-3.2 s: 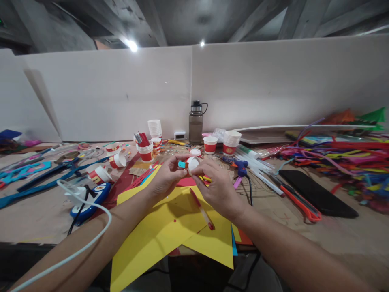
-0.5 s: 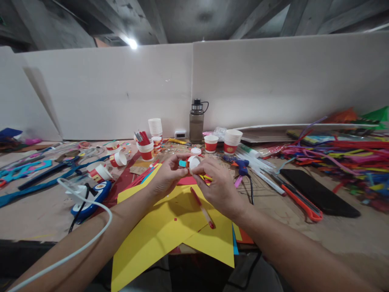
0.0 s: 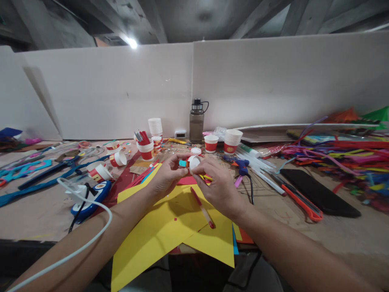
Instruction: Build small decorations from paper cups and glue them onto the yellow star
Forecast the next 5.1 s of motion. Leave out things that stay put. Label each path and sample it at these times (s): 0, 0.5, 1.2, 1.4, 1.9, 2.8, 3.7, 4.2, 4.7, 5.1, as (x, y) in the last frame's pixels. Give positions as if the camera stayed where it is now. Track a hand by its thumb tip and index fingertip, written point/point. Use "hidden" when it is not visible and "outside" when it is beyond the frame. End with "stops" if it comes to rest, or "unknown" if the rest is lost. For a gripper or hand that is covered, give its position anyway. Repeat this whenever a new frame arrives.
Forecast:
left hand: (191, 170)/(192, 155) (191, 170)/(192, 155) (191, 170)/(192, 155) (191, 171)/(192, 156) (191, 170)/(192, 155) (190, 170)/(192, 156) (191, 167)/(191, 153) (189, 168)/(192, 153) (185, 162)/(191, 158) (187, 159)/(194, 161)
right hand: (195, 173)/(194, 177) (195, 172)/(193, 177) (195, 173)/(194, 177) (195, 173)/(193, 177) (195, 173)/(193, 177) (195, 173)/(195, 178) (196, 170)/(196, 169) (195, 170)/(196, 173) (201, 163)/(203, 154) (198, 166)/(198, 161)

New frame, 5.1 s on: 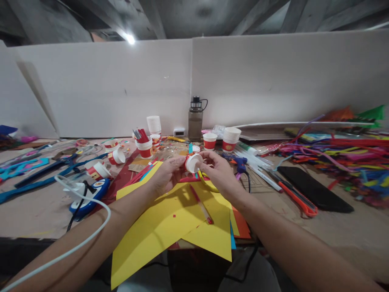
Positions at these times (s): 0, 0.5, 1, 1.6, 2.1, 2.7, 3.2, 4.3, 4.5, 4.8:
paper cup base decoration with teal tab: (193, 163) (196, 162) (190, 164) (184, 161) (180, 157) (178, 156) (180, 159) (184, 161) stops
blue hot glue gun: (240, 162) (240, 162) (240, 162) (239, 160) (239, 160) (242, 143) (231, 144) (220, 154) stops
left hand: (186, 157)/(193, 159) (188, 159)/(195, 160) (193, 164)/(193, 159) (187, 158)/(185, 157) (178, 153)/(181, 151) (176, 152)/(178, 150) (180, 155)/(181, 154) (187, 157)/(186, 156) stops
right hand: (197, 163)/(196, 159) (198, 162)/(200, 159) (194, 165)/(197, 163) (235, 161)/(243, 162) (235, 164)/(240, 166) (236, 152)/(238, 150) (225, 158)/(224, 149) (217, 167)/(213, 155) stops

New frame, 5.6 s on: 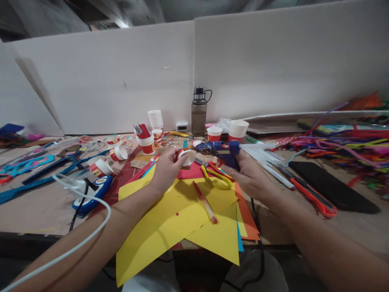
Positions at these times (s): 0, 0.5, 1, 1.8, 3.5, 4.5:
paper cup base decoration with teal tab: (187, 157) (187, 157) (187, 158) (186, 157) (189, 159) (196, 170)
blue hot glue gun: (225, 151) (225, 151) (225, 151) (228, 150) (242, 150) (243, 151)
left hand: (190, 154)/(188, 152) (190, 154)/(189, 152) (191, 154)/(189, 152) (189, 153)/(187, 150) (190, 155)/(190, 153) (200, 168)/(198, 164)
right hand: (221, 164)/(215, 148) (220, 164)/(216, 148) (220, 164)/(216, 148) (222, 164)/(217, 149) (240, 152)/(247, 156) (201, 164)/(205, 167)

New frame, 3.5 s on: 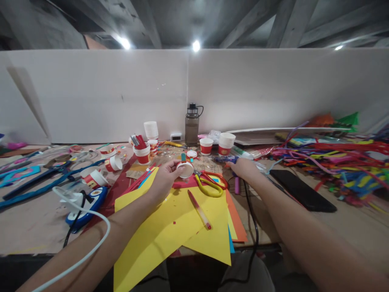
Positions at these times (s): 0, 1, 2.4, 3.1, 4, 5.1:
paper cup base decoration with teal tab: (185, 170) (192, 180) stops
left hand: (186, 166)/(186, 163) (195, 178)/(193, 174) (196, 181)/(197, 174) stops
right hand: (229, 162)/(235, 165) (196, 174)/(199, 177) (196, 178)/(199, 179) stops

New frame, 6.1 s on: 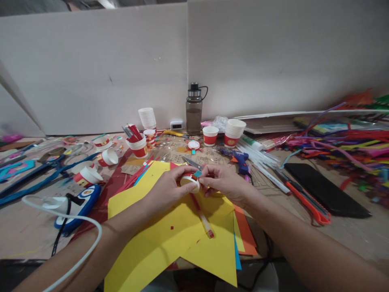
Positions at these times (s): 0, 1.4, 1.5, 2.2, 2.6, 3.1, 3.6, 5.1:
left hand: (196, 185)/(198, 173) (196, 186)/(199, 173) (195, 186)/(199, 173) (198, 187)/(202, 176) (198, 187)/(201, 176) (198, 188)/(199, 179) stops

